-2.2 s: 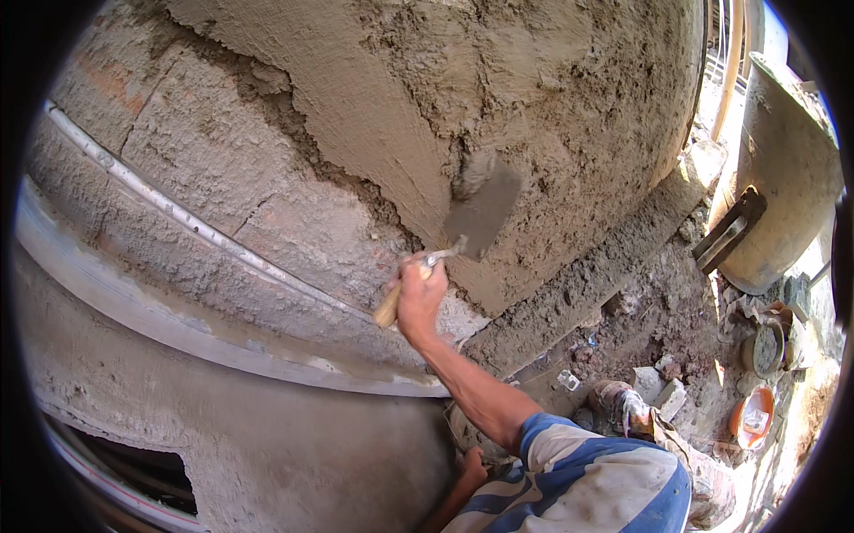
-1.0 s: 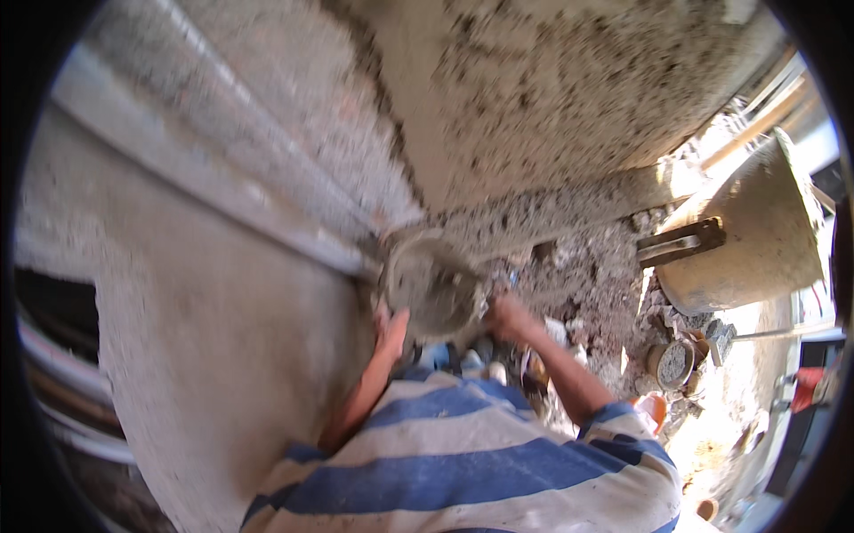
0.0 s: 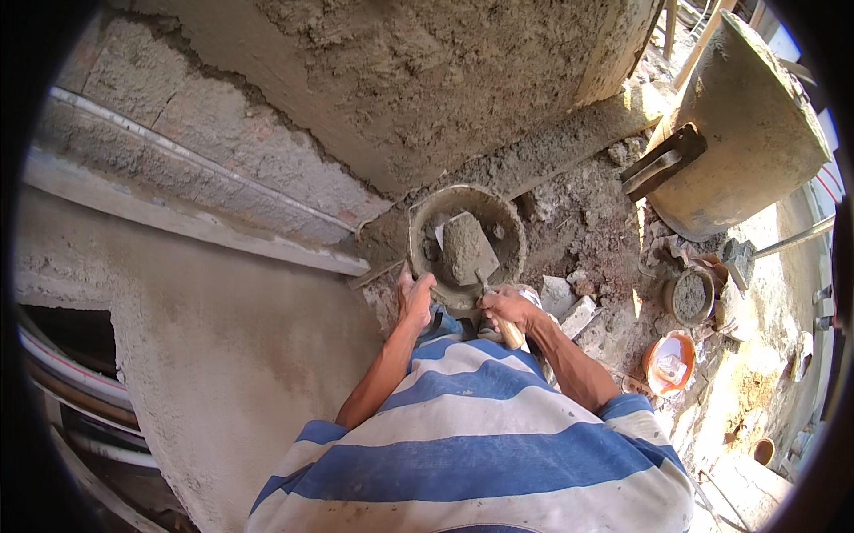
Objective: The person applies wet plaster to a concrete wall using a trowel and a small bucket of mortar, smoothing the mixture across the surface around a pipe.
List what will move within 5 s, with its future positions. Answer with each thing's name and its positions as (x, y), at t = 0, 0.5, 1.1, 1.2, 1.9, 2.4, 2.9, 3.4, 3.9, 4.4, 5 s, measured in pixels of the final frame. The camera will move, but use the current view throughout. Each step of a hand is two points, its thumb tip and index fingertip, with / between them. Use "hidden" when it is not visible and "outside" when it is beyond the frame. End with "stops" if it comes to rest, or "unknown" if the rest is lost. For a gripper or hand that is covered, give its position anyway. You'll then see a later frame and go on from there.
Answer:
steel trowel with wooden handle: (480, 277) (691, 192) (417, 256) (434, 258) (473, 266) (554, 231) (718, 237) (523, 79) (500, 7) (368, 47) (466, 70)
small grey mortar bucket: (466, 245) (422, 241) (388, 257) (394, 256) (483, 227) (461, 225) (398, 251) (384, 247) (383, 247) (391, 255) (412, 252)
left hand: (432, 278)/(427, 258) (396, 266)/(387, 263) (365, 283)/(355, 277) (371, 277)/(361, 265) (447, 264)/(433, 233) (434, 258)/(423, 250) (379, 280)/(368, 272) (359, 273)/(353, 261) (356, 270)/(352, 260) (365, 290)/(365, 273) (386, 281)/(381, 272)
right hand: (481, 302)/(484, 307) (646, 179)/(645, 179) (425, 259)/(435, 248) (439, 275)/(448, 272) (470, 291)/(471, 296) (546, 255)/(541, 259) (696, 188)/(700, 197) (494, 85)/(490, 90) (465, 12)/(462, 17) (384, 55)/(371, 64) (440, 98)/(446, 102)

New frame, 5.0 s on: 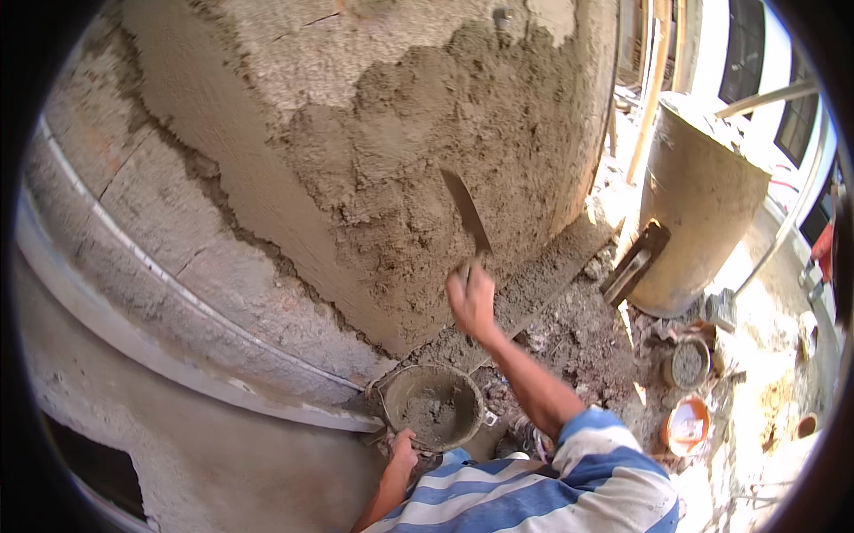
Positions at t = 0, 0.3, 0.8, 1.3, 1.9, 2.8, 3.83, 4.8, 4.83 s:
steel trowel with wooden handle: (476, 247) (481, 394) (518, 374) (516, 355) (522, 395) (542, 387) (525, 334) (501, 348) (503, 346)
small grey mortar bucket: (431, 408) (451, 397) (490, 372) (501, 353) (517, 355) (497, 359) (434, 404) (512, 322) (516, 319)
left hand: (411, 438)/(403, 429) (437, 424)/(424, 408) (465, 406)/(450, 378) (467, 401)/(460, 382) (486, 405)/(473, 376) (473, 391)/(461, 382) (417, 427)/(411, 427) (471, 358)/(473, 338) (472, 357)/(474, 338)
right hand: (458, 276)/(462, 278) (494, 395)/(499, 394) (516, 382)/(520, 389) (532, 385)/(540, 382) (529, 395)/(532, 410) (544, 398)/(541, 408) (518, 352)/(527, 350) (497, 353)/(499, 368) (495, 351)/(496, 366)

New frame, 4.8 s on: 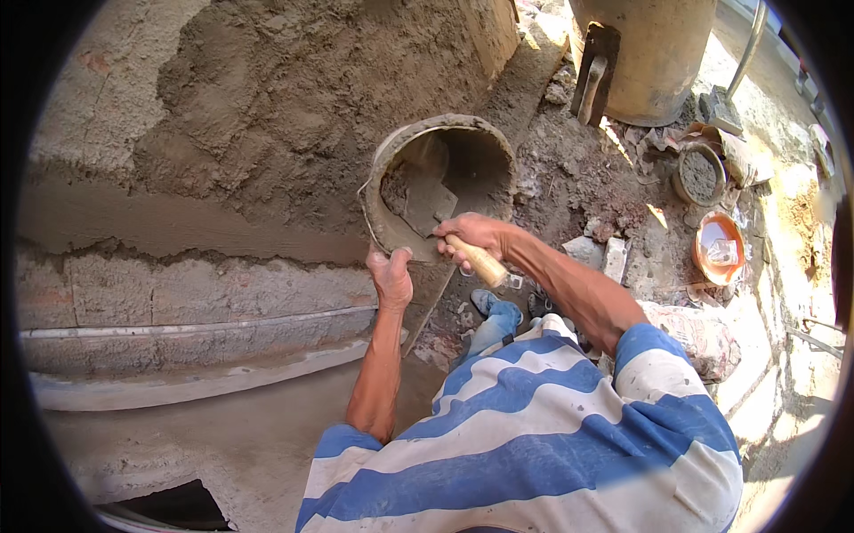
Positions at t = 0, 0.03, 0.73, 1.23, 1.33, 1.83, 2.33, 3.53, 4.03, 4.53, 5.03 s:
steel trowel with wooden handle: (440, 221) (439, 218) (460, 81) (384, 116) (404, 156) (453, 212) (457, 210) (465, 237) outside (412, 95) (356, 53)
small grey mortar bucket: (439, 188) (443, 183) (391, 192) (413, 247) (408, 243) (404, 207) (442, 227) (479, 202) (433, 255) (432, 291) (426, 292)
left hand: (410, 245)/(404, 223) (410, 244)/(403, 224) (400, 236)/(393, 234) (415, 285)/(407, 285) (411, 277)/(404, 279) (411, 246)/(393, 233) (431, 271)/(421, 253) (436, 253)/(423, 220) (423, 292)/(416, 285) (427, 322)/(424, 321) (419, 321)/(420, 319)
right hand: (438, 227)/(446, 243) (433, 227)/(441, 243) (456, 108)/(456, 128) (390, 147)/(392, 144) (409, 190)/(415, 183) (438, 211)/(443, 219) (449, 221)/(451, 225) (468, 238)/(470, 254) outside (392, 112)/(393, 118) (332, 69)/(333, 74)

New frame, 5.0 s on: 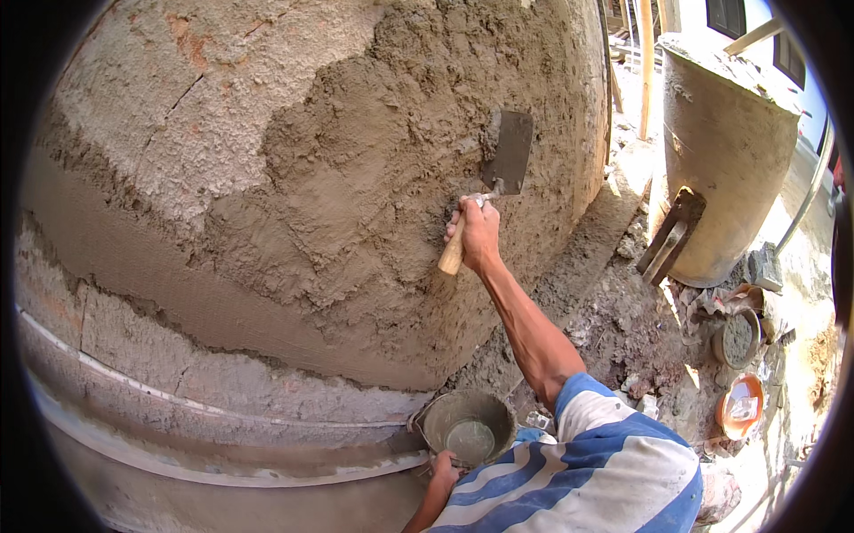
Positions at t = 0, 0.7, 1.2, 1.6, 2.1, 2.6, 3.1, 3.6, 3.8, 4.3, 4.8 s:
steel trowel with wooden handle: (492, 191) (497, 275) (755, 254) (518, 376) (713, 486) hidden hidden hidden hidden outside (652, 507)
small grey mortar bucket: (467, 429) (479, 432) (483, 441) (469, 425) (478, 425) (739, 358) hidden hidden hidden hidden hidden
left hand: (452, 453)/(451, 449) (465, 458)/(465, 455) (466, 465)/(465, 463) (460, 457)/(455, 449) (449, 446)/(449, 437) (703, 410)/(711, 380) unknown
right hand: (463, 200)/(461, 205) (512, 296)/(505, 308) (735, 220)/(721, 222) (510, 396)/(514, 403) (693, 491)/(687, 500) outside outside outside outside (594, 527)/(588, 528) (638, 503)/(633, 507)

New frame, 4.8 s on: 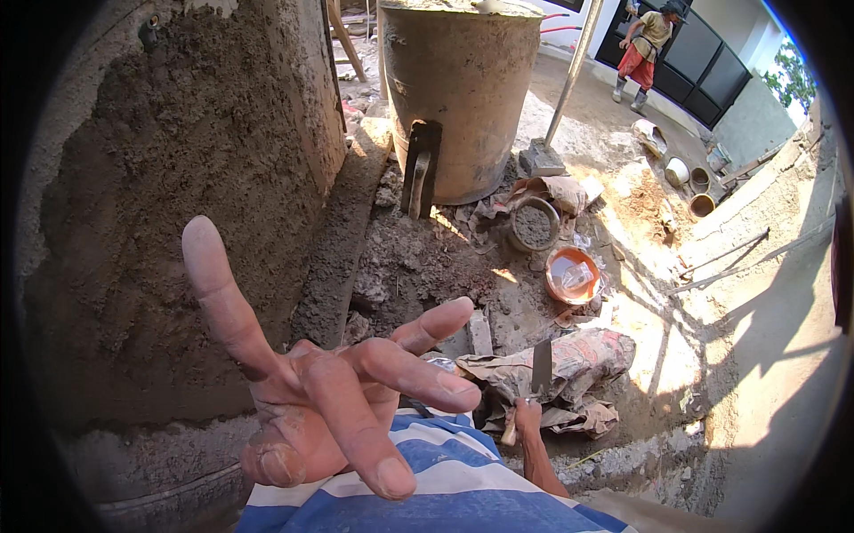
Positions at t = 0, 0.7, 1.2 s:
steel trowel with wooden handle: (534, 390) (525, 226) hidden
left hand: (272, 477)/(217, 232) (398, 370)/(390, 347) (375, 396)/(375, 402)
right hand: (516, 395)/(515, 401) (477, 271)/(486, 272) (422, 348)/(423, 349)

